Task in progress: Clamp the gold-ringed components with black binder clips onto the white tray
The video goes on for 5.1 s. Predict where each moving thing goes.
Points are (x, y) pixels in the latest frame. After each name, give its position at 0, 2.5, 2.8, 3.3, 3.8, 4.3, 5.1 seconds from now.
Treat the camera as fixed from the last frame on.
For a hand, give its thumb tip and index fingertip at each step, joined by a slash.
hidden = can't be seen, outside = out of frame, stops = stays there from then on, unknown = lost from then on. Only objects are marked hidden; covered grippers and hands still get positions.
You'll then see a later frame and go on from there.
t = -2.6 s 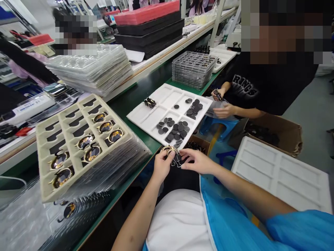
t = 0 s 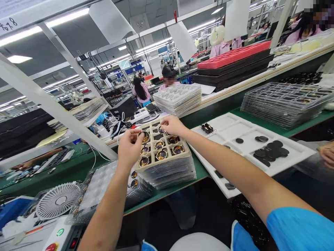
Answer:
gold-ringed component: (163, 129) (171, 131) stops
gold-ringed component: (207, 128) hidden hidden (232, 229) (223, 203) (204, 182) (214, 181)
gold-ringed component: (208, 129) hidden hidden (233, 230) (225, 205) (205, 183) (215, 183)
black binder clip: (205, 127) (219, 200) (220, 204) (231, 212) hidden hidden hidden
black binder clip: (210, 130) (222, 212) (219, 223) (224, 234) (226, 215) (221, 206) (253, 206)
left hand: (145, 135)/(141, 132) (228, 227)/(217, 225) (228, 229)/(218, 221) (236, 238)/(230, 227) (231, 208)/(229, 210) (210, 184)/(214, 188) (220, 179)/(224, 184)

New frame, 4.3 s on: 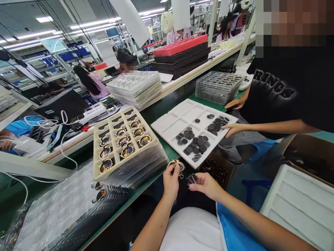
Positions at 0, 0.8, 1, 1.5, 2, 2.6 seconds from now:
gold-ringed component: (175, 165) (184, 160) (190, 154) (181, 137) (178, 136) (113, 123)
gold-ringed component: (176, 166) (185, 161) (191, 155) (194, 133) (202, 126) (130, 111)
black binder clip: (191, 179) (211, 169) hidden hidden hidden hidden
left hand: (180, 165)/(183, 168) (186, 157)/(190, 160) (193, 151)/(195, 158) (187, 138)/(182, 133) (183, 133)/(182, 130) (112, 118)/(112, 119)
right hand: (189, 188)/(189, 184) (207, 173)/(213, 178) (211, 163)/(213, 156) (191, 137)/(192, 133) (200, 122)/(201, 123) (131, 111)/(129, 109)

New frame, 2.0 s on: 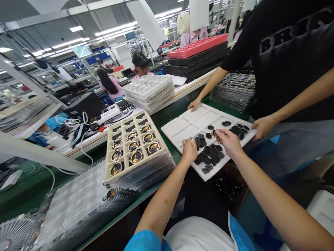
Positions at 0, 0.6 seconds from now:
gold-ringed component: (188, 143) (126, 127)
gold-ringed component: (217, 135) (142, 116)
left hand: (194, 141)/(193, 137) (125, 123)/(125, 123)
right hand: (214, 131)/(215, 131) (143, 115)/(141, 114)

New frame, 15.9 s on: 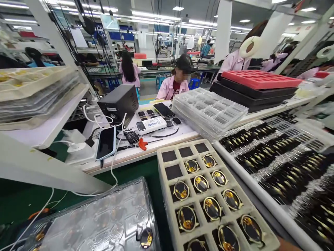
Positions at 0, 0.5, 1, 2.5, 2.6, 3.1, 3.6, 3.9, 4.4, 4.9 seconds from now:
gold-ringed component: hidden hidden hidden outside outside outside outside outside (271, 244) outside
gold-ringed component: hidden hidden hidden outside outside outside outside outside (273, 246) outside

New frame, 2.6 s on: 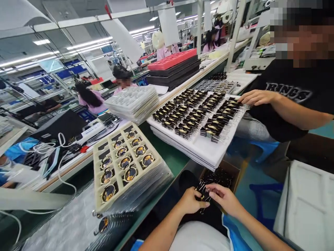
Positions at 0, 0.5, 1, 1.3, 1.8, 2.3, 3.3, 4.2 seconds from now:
gold-ringed component: (201, 198) (206, 199) (207, 184) (207, 175) (204, 171) (198, 177) (206, 141) (103, 155)
gold-ringed component: (202, 199) (207, 200) (208, 185) (208, 176) (205, 172) (199, 178) (225, 135) (164, 137)
black binder clip: (205, 191) (216, 179) hidden hidden hidden hidden hidden hidden
black binder clip: (202, 206) (205, 208) (210, 192) (212, 184) (209, 182) hidden hidden hidden
right hand: (208, 194)/(204, 188) (216, 182)/(216, 177) (218, 179)/(220, 177) (212, 189)/(213, 190) (207, 188)/(207, 181) unknown

